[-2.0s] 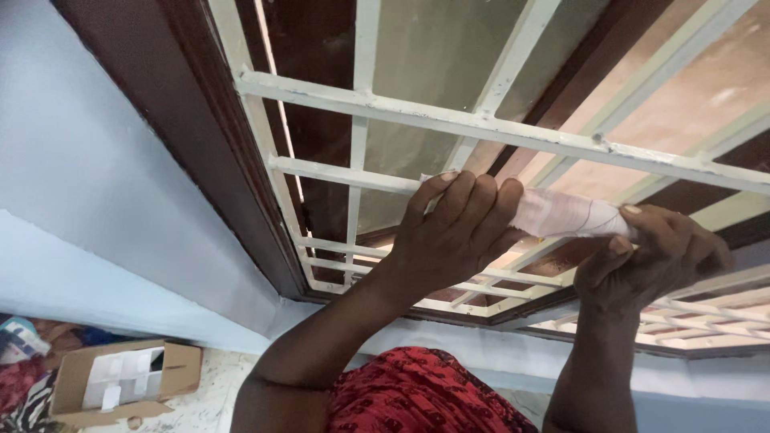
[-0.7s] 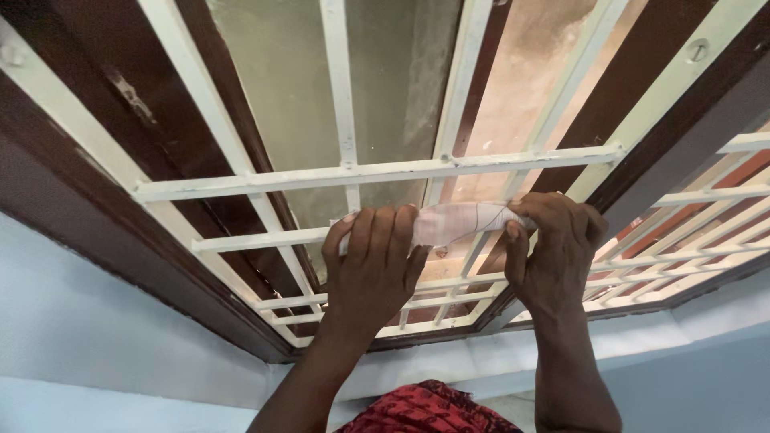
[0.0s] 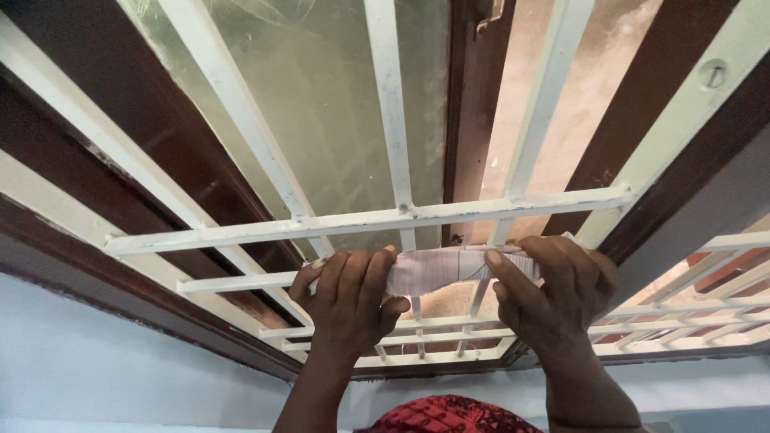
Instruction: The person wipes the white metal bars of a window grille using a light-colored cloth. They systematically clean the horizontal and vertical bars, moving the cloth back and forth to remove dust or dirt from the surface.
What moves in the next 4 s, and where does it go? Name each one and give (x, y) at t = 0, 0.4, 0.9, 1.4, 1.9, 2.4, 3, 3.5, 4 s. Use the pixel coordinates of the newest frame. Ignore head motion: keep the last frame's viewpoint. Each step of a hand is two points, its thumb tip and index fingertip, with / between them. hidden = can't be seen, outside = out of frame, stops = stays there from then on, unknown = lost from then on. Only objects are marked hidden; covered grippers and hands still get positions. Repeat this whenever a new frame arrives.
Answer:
pale pink patterned cloth: (443, 266) (426, 264) (388, 274) (212, 315) (222, 324) (389, 311) (213, 266) (75, 286) (358, 258)
left hand: (407, 301)/(386, 251) (397, 294)/(373, 250) (379, 320)/(385, 286) (201, 323)/(200, 310) (211, 326)/(200, 326) (328, 367)/(334, 363) (148, 306)/(147, 298) (20, 333)/(24, 301) (278, 297)/(283, 286)
right hand: (494, 272)/(495, 253) (461, 290)/(474, 250) (404, 308)/(397, 289) (246, 351)/(212, 326) (261, 357)/(230, 335) (434, 293)/(431, 288) (307, 312)/(219, 293) (221, 321)/(100, 316) (447, 301)/(423, 266)

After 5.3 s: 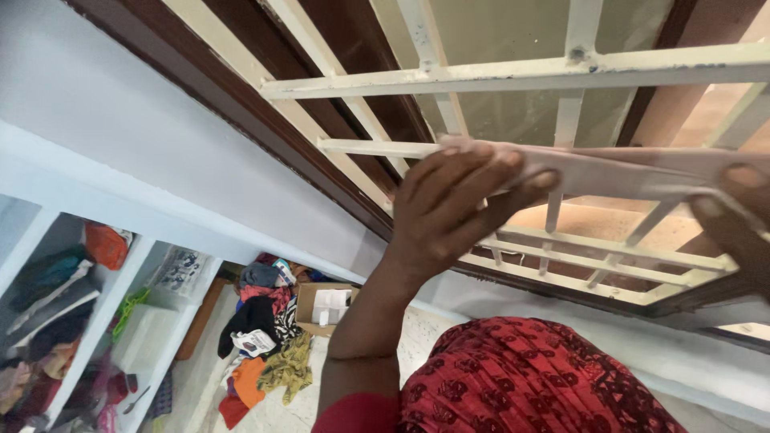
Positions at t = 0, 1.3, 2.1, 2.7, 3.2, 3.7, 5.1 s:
pale pink patterned cloth: (608, 172) (419, 101) (646, 179) (547, 183) (514, 207) (534, 239) (503, 240)
left hand: (527, 196)/(536, 183) (332, 134)/(342, 118) (555, 191)/(573, 184) (465, 189)/(466, 186) (446, 200)/(462, 198) (457, 230)/(488, 226) (440, 229)/(459, 231)
right hand: (582, 220)/(550, 171) (528, 198)/(486, 124) (736, 249)/(721, 201) (651, 274)/(613, 229) (603, 271)/(570, 237) (615, 309)/(583, 267) (588, 303)/(557, 268)

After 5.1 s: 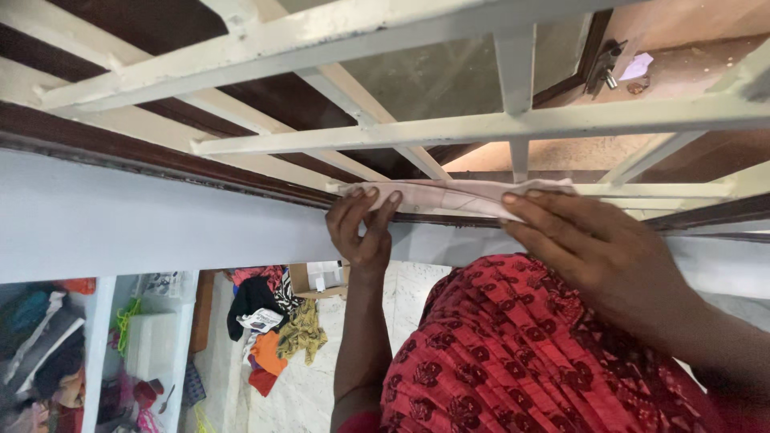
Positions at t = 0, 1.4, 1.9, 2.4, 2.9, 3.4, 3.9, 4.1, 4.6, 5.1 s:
pale pink patterned cloth: (450, 196) (489, 209) (626, 211) (464, 194) (443, 195) (649, 201) (577, 88) (440, 103) (384, 100) outside
left hand: (381, 196)/(400, 195) (410, 214)/(441, 205) (512, 218)/(531, 208) (399, 196)/(411, 194) (369, 196)/(393, 192) (511, 209)/(543, 197) (414, 131)/(431, 129) (338, 131)/(339, 132) (253, 158)/(270, 162) (376, 104)/(384, 99)
right hand: (557, 248)/(515, 217) (582, 258)/(547, 213) (708, 293)/(686, 220) (560, 229)/(523, 205) (537, 242)/(501, 209) (764, 263)/outside (723, 163)/(692, 111) (583, 164)/(533, 113) (579, 157)/(536, 100) outside

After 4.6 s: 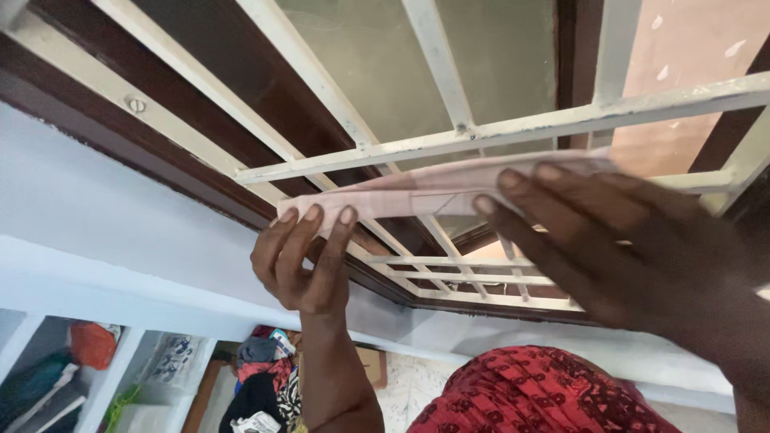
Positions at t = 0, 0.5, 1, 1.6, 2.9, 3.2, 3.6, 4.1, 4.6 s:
pale pink patterned cloth: (427, 190) (534, 152) (343, 155) (603, 198) (564, 130) (548, 140) (518, 137) (503, 139) (526, 144)
left hand: (340, 217)/(354, 218) (423, 191)/(430, 186) (275, 187)/(284, 183) (505, 217)/(507, 213) (444, 184)/(432, 128) (444, 177)/(420, 130) (427, 167)/(397, 136) (433, 163)/(400, 137) (420, 180)/(416, 149)
right hand: (534, 231)/(503, 194) (632, 197)/(640, 137) (454, 206)/(405, 166) (681, 269)/(678, 220) (684, 165)/(709, 123) (640, 169)/(679, 105) (635, 148)/(646, 113) (619, 161)/(598, 147) (670, 156)/(648, 145)

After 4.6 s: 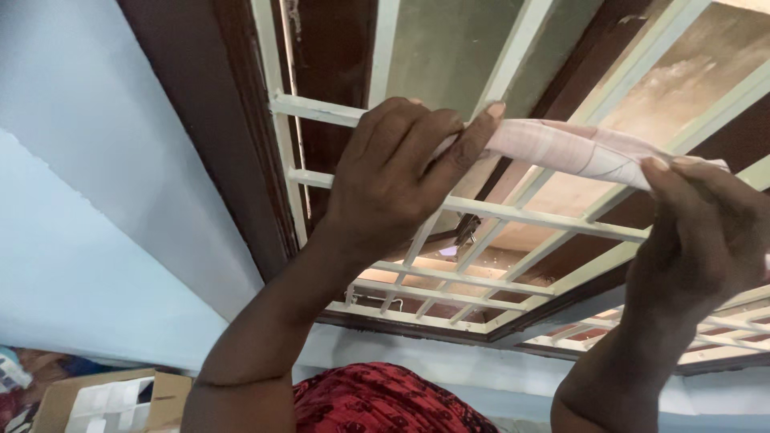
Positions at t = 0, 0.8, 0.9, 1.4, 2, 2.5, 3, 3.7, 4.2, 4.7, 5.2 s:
pale pink patterned cloth: (575, 148) (580, 143) (614, 150) (563, 202) (482, 198) (572, 218) (499, 254) (425, 254) (477, 267) (468, 278) (419, 270)
left hand: (458, 154)/(492, 117) (479, 146)/(502, 110) (513, 156)/(548, 126) (476, 210)/(507, 185) (421, 204)/(430, 183) (484, 222)/(522, 208) (435, 253)/(464, 241) (363, 264)/(381, 242) (420, 271)/(442, 255) (405, 288)/(434, 271) (366, 280)/(384, 259)
right hand: (653, 190)/(645, 178) (652, 179)/(646, 167) (689, 186)/(686, 174) (626, 225)/(622, 218) (553, 221)/(543, 216) (631, 239)/(621, 232) (548, 269)/(543, 267) (467, 274)/(465, 261) (520, 276)/(519, 274) (508, 295)/(505, 285) (464, 292)/(456, 277)

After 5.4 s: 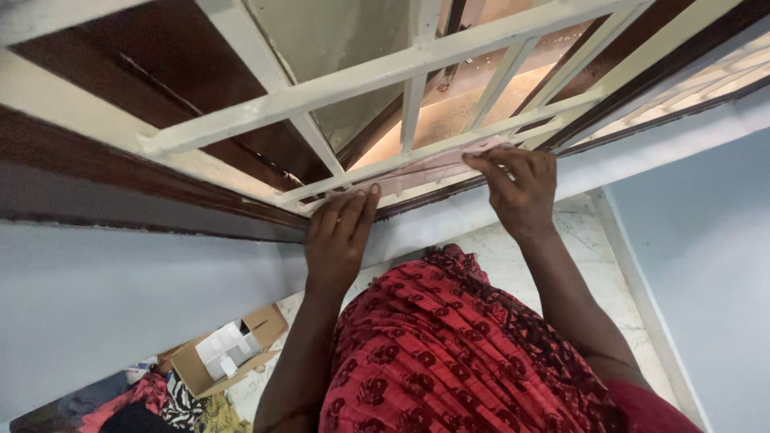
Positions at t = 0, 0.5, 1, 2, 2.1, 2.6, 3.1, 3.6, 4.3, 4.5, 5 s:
pale pink patterned cloth: (421, 172) (510, 143) (407, 155) (513, 138) (520, 132) (512, 100) (514, 82) (482, 130) (491, 111) (480, 139) (505, 99)
left hand: (364, 214)/(374, 187) (429, 186)/(452, 161) (340, 198)/(345, 173) (444, 179)/(464, 147) (443, 173)/(465, 143) (418, 149)/(451, 121) (410, 142)/(440, 116) (402, 175)/(430, 144) (410, 158)/(432, 134) (406, 179)/(431, 151) (415, 143)/(439, 122)
right hand: (483, 164)/(470, 159) (576, 142)/(567, 137) (483, 145)/(465, 142) (586, 121)/(572, 120) (595, 121)/(582, 115) (578, 91)/(570, 96) (591, 83)/(578, 78) (549, 121)/(535, 123) (550, 103)/(550, 109) (555, 132)/(536, 126) (565, 89)/(567, 95)

